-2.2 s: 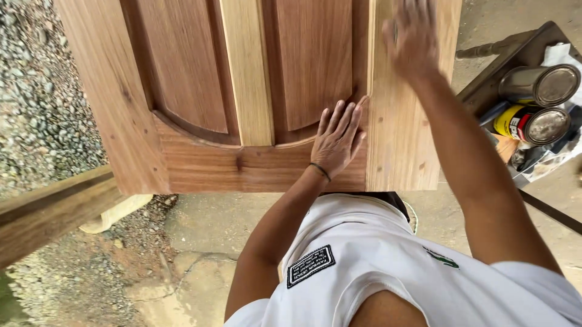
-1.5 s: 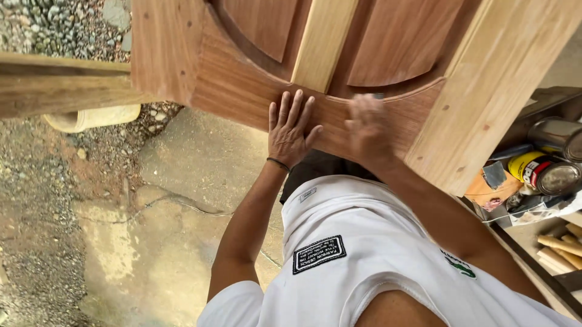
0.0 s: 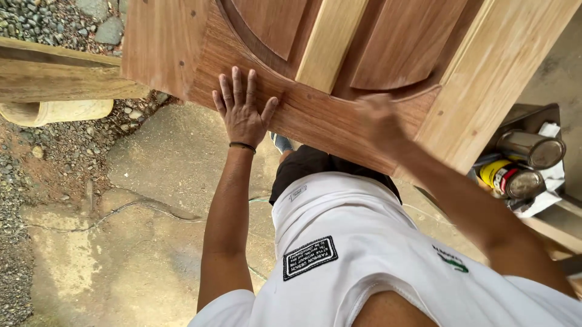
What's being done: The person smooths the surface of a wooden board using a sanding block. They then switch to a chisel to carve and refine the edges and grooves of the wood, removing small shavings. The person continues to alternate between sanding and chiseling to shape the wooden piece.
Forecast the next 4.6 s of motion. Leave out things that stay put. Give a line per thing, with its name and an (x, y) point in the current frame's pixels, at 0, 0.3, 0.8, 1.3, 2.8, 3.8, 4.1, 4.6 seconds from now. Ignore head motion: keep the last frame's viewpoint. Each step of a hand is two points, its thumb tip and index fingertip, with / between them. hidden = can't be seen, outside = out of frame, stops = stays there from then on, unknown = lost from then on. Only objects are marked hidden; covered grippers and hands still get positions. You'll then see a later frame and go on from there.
dark gray sandpaper piece: hidden hidden hidden hidden (247, 57) (237, 44) (210, 3) outside
left hand: (276, 99)/(253, 71) (276, 101)/(253, 72) (276, 99)/(253, 70) (276, 99)/(254, 71) (177, 42)/(143, 6) (159, 30)/outside stops
right hand: (359, 114)/(358, 111) (384, 114)/(373, 103) (385, 104)/(376, 100) (395, 107)/(389, 101) (234, 71)/(223, 54) (243, 61)/(233, 46) (216, 23)/(204, 2) (215, 19)/(206, 1)

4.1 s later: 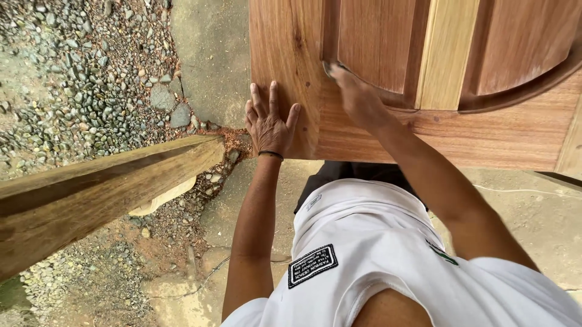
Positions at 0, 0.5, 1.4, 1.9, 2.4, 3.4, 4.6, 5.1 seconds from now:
dark gray sandpaper piece: (335, 69) (329, 64) (383, 102) (387, 98) (388, 102) (413, 42) outside (407, 51)
left hand: (298, 108)/(274, 83) (300, 105)/(275, 82) (301, 104)/(276, 81) (302, 104)/(278, 81) (300, 102)/(276, 80) (299, 54)/(276, 23) (301, 45)/(278, 15) (305, 53)/(288, 16)
right hand: (340, 84)/(330, 71) (338, 81)/(328, 69) (391, 115)/(386, 108) (401, 105)/(394, 98) (404, 109)/(393, 99) (410, 59)/(413, 32) outside (402, 74)/(400, 49)

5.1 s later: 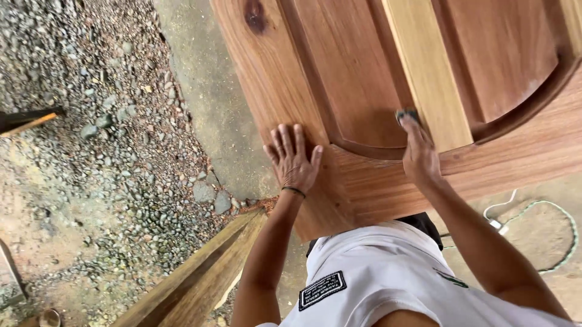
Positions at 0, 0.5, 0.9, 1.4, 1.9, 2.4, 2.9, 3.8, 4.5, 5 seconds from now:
dark gray sandpaper piece: (407, 117) (404, 114) (383, 28) (331, 123) (331, 120) (328, 113) (373, 8) hidden outside (417, 109)
left hand: (320, 149)/(297, 127) (320, 118)/(294, 94) (321, 109)/(296, 84) (295, 40)/(276, 19) (276, 34)/(268, 9) (276, 23)/outside (302, 72)/(310, 70) (292, 13)/(299, 9) outside (285, 23)/(300, 16)
right hand: (412, 135)/(400, 118) (404, 134)/(391, 117) (378, 41)/(372, 31) (330, 141)/(318, 123) (313, 127)/(307, 113) (321, 128)/(306, 99) (363, 13)/outside outside outside (402, 95)/(416, 74)

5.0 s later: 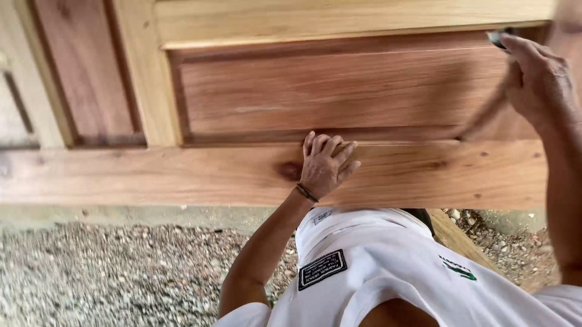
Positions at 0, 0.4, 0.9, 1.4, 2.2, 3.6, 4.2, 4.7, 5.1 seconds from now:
dark gray sandpaper piece: (501, 38) (456, 76) stops
chisel with dark handle: hidden hidden hidden hidden outside outside (490, 189) (458, 263) (448, 281)
left hand: (359, 163)/(354, 144) (402, 156)/(395, 144) (392, 147)/(390, 144) (414, 134)/(390, 139) (410, 99)/(397, 120) (439, 151)/(426, 149) (484, 176)/(461, 170) (437, 256)/(422, 243) (423, 279)/(417, 270)
right hand: (513, 61)/(498, 38) outside outside outside outside outside (502, 207)/(486, 179) (470, 256)/(453, 261) (454, 268)/(436, 271)

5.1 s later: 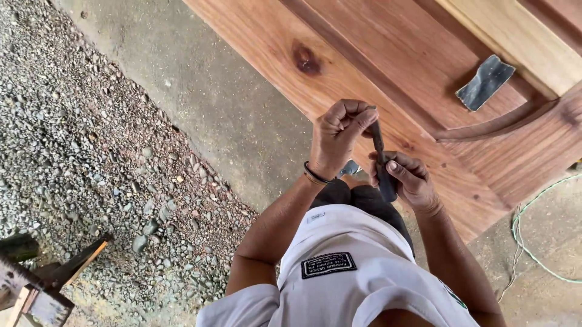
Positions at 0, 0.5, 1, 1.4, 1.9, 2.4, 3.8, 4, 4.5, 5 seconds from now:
chisel with dark handle: (381, 155) (389, 147) (395, 145) (399, 128) (367, 125) (360, 127) (348, 102) (346, 101) (332, 104) (367, 104)
left hand: (374, 115)/(372, 113) (351, 96)/(357, 100) (203, 143)/(203, 150) (286, 98)/(288, 93) (340, 96)/(341, 97) (330, 87)/(327, 90) (327, 54)/(327, 55) (326, 40)/(327, 47) (234, 30)/(245, 36) (258, 49)/(265, 56)
right hand: (388, 162)/(373, 158) (396, 151)/(381, 161) (403, 149)/(384, 152) (389, 136)/(382, 128) (364, 138)/(360, 129) (358, 138)/(360, 124) (357, 106)/(346, 109) (355, 105)/(342, 109) (331, 97)/(325, 120) (361, 108)/(365, 104)

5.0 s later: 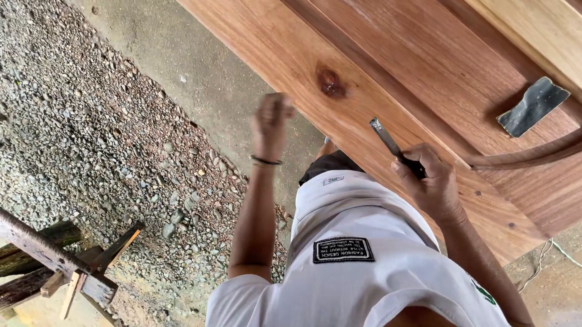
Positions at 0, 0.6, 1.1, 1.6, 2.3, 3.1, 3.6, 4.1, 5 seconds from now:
chisel with dark handle: (402, 158) (414, 165) (438, 149) (452, 138) (452, 135) (453, 134) (448, 130) (447, 130) (443, 128)
left hand: (285, 96)/(292, 102) (389, 100)/(385, 124) (430, 113)/(425, 125) (432, 106)/(431, 121) (431, 106)/(429, 122) (431, 103)/(429, 119) (427, 101)/(427, 115) (426, 100)/(424, 116) (423, 97)/(422, 112)
right hand: (396, 162)/(400, 157) (418, 183)/(420, 160) (437, 159)/(435, 141) (455, 147)/(444, 129) (456, 146)/(443, 128) (457, 144)/(443, 128) (453, 140)/(439, 123) (451, 140)/(438, 122) (447, 137)/(434, 121)

